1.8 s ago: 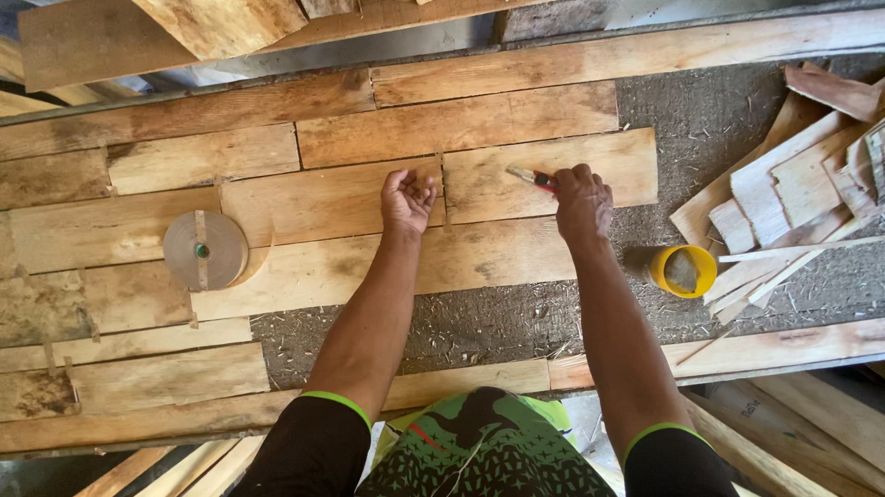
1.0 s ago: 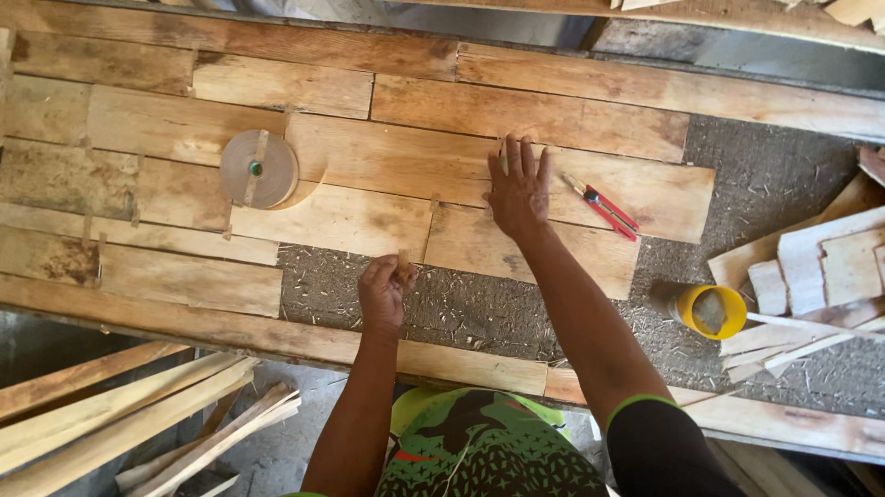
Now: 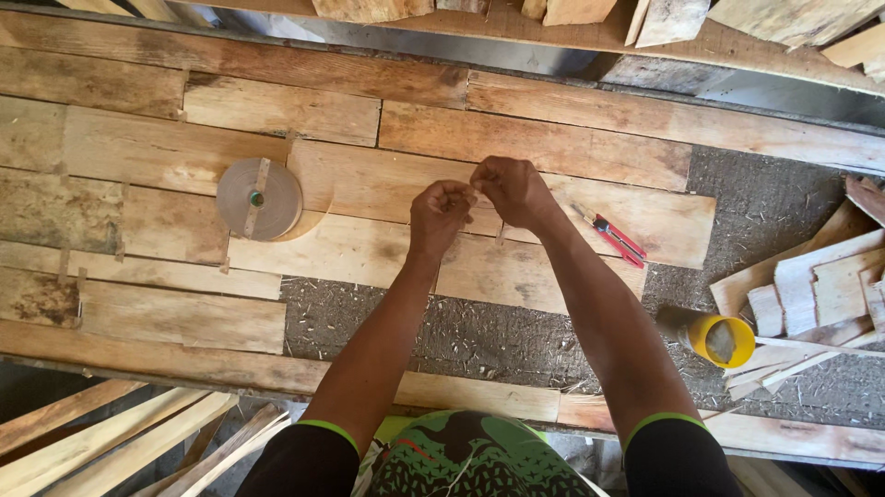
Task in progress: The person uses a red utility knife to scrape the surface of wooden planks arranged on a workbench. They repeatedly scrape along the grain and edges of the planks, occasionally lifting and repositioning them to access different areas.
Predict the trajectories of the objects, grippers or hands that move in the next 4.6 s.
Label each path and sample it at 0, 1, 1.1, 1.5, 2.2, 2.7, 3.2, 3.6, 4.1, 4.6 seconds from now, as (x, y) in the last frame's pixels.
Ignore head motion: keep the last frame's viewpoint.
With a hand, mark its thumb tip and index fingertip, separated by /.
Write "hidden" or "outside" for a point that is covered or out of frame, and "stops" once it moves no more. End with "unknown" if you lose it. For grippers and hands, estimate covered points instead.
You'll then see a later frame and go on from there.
short strip of brown paper tape: (473, 192) (461, 91) stops
left hand: (474, 196)/(471, 190) (463, 116)/(464, 121) (466, 110)/(468, 116) (463, 107)/(454, 116) (461, 103)/(456, 113) (460, 106)/(453, 117) (458, 105)/(452, 116) (456, 108)/(451, 116) (457, 106)/(448, 119) (456, 114)/(448, 119)
right hand: (479, 183)/(479, 182) (474, 79)/(479, 69) (476, 76)/(481, 64) (471, 77)/(481, 70) (480, 78)/(480, 73) (479, 82)/(483, 78) (458, 85)/(489, 78) (464, 88)/(485, 73) (467, 107)/(489, 80) (464, 108)/(488, 63)

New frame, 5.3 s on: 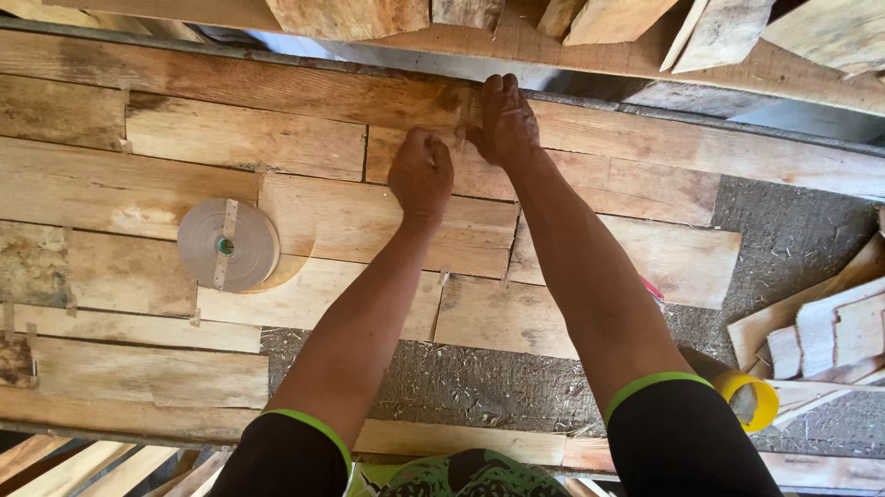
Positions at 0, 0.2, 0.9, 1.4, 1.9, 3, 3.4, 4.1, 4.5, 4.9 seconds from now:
red utility knife: (653, 290) (653, 290) (653, 290) (621, 282) (606, 238) (509, 94) (501, 83) (494, 159) (484, 146) (482, 145)
left hand: (433, 142)/(435, 145) (441, 150)/(444, 118) (436, 156)/(445, 119) (442, 151)/(445, 111) (439, 153)/(447, 111) (445, 149)/(445, 103) (442, 149)/(444, 103) (455, 154)/(441, 111) stops
right hand: (463, 137)/(493, 88) (464, 138)/(494, 88) (468, 168)/(486, 117) (621, 291)/(633, 265) (593, 219)/(594, 222) (503, 95)/(511, 96) (497, 78)/(498, 75) (495, 165)/(510, 142) (498, 142)/(494, 136) (500, 143)/(491, 137)

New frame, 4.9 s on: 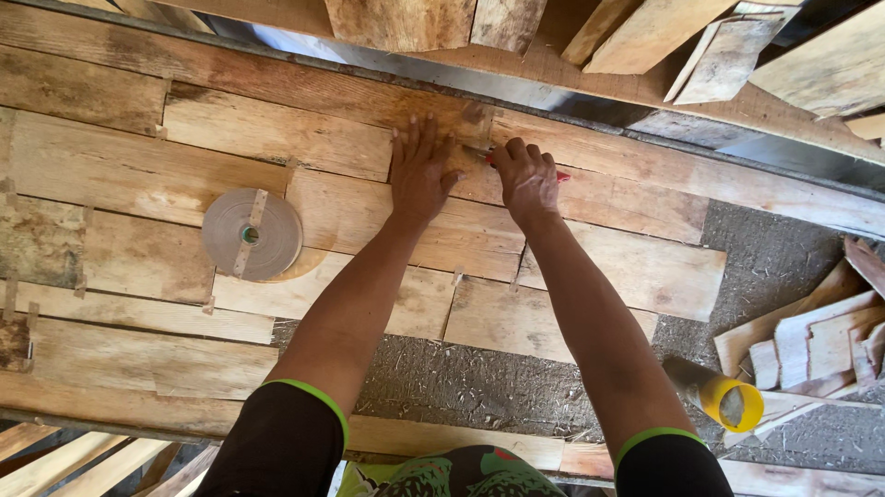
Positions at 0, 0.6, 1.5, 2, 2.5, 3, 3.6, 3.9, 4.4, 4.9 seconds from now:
red utility knife: (498, 160) (497, 150) (500, 134) (485, 134) (499, 121) (533, 127) (522, 129) (531, 100) (519, 120) (559, 179)
right hand: (507, 165)/(499, 159) (500, 158)/(496, 142) (495, 143)/(496, 108) (482, 140)/(487, 107) (496, 142)/(508, 117) (522, 130)/(520, 127) (507, 129)/(495, 133) (525, 101)/(517, 103) (520, 109)/(523, 110) (545, 172)/(541, 171)

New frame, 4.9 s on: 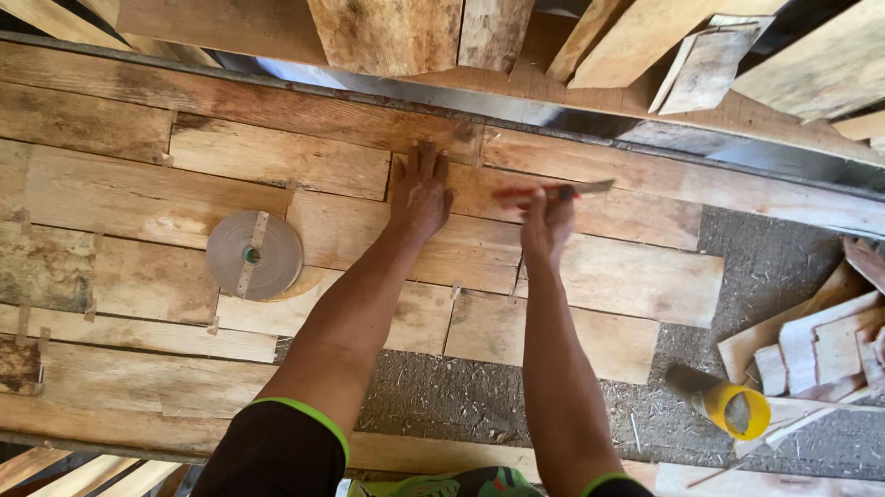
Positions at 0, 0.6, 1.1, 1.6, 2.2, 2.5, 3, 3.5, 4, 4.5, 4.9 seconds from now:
red utility knife: (550, 193) (542, 305) (545, 303) (544, 300) (540, 302) (544, 294) (688, 277) (648, 266) (655, 269) (654, 264) (656, 260)
left hand: (451, 194)/(441, 150) (461, 169)/(433, 135) (458, 129)/(420, 129) (474, 200)/(451, 158) (505, 282)/(515, 246) (511, 287)/(510, 241) (515, 286)/(513, 240) (514, 285)/(513, 239) (515, 282)/(517, 232) (513, 305)/(512, 238) (503, 320)/(485, 263)
right hand: (537, 188)/(533, 187) (547, 310)/(554, 305) (543, 314)/(555, 305) (542, 309)/(551, 302) (542, 309)/(553, 297) (550, 305)/(555, 295) (672, 292)/(699, 272) (637, 304)/(660, 274) (647, 293)/(665, 272) (642, 295)/(659, 272) (645, 281)/(667, 272)

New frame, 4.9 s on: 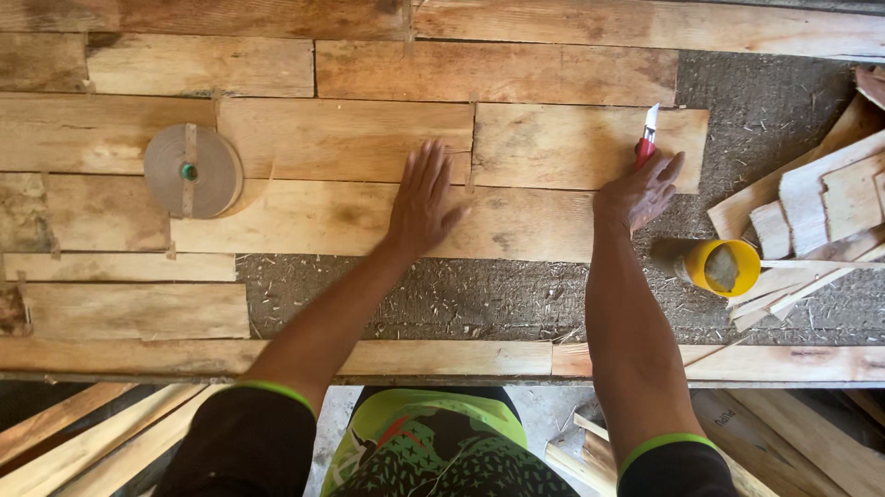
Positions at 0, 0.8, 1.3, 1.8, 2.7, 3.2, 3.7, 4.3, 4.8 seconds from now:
red utility knife: (646, 142) (620, 147) (470, 323) (446, 363) (385, 372) (389, 371) (377, 375) (385, 369) (383, 370)
left hand: (467, 208)/(449, 152) (403, 375)/(366, 338) (303, 344)/(251, 328) (208, 302)/(175, 280) (201, 276)/(196, 274) (210, 294)/(215, 283) (223, 316)/(231, 314) (187, 320)/(125, 310) (191, 322)/(129, 311)
right hand: (634, 167)/(658, 154) (615, 180)/(619, 159) (477, 328)/(477, 325) (447, 365)/(450, 364) (388, 376)/(389, 375) (390, 374)/(394, 375) (380, 379)/(379, 378) (387, 375)/(387, 373) (385, 374)/(385, 372)

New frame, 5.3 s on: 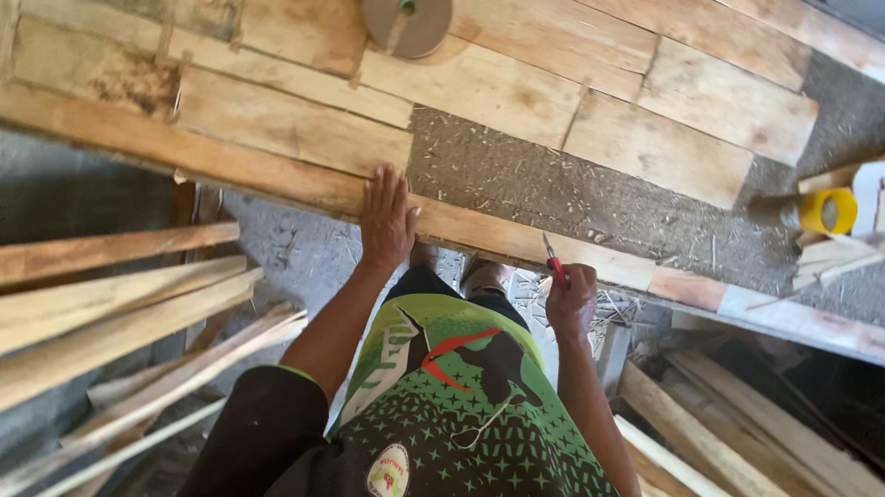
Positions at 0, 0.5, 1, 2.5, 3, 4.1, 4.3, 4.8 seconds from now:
red utility knife: (555, 265) (572, 280) (590, 289) outside outside outside (884, 238) (695, 203)
long light wooden veneer plank: hidden hidden outside outside outside outside (833, 97) (564, 166)
left hand: (418, 209)/(400, 175) (405, 199)/(407, 190) (459, 213)/(460, 208) (685, 262)/(700, 226) (688, 262)/(703, 227) (702, 233)/(699, 210) (740, 218)/(727, 193) (555, 196)/(549, 186)
right hand: (558, 274)/(560, 273) (573, 289)/(579, 286) (587, 295)/(593, 294) (881, 217)/outside outside outside (860, 229)/(848, 233) (678, 205)/(671, 197)

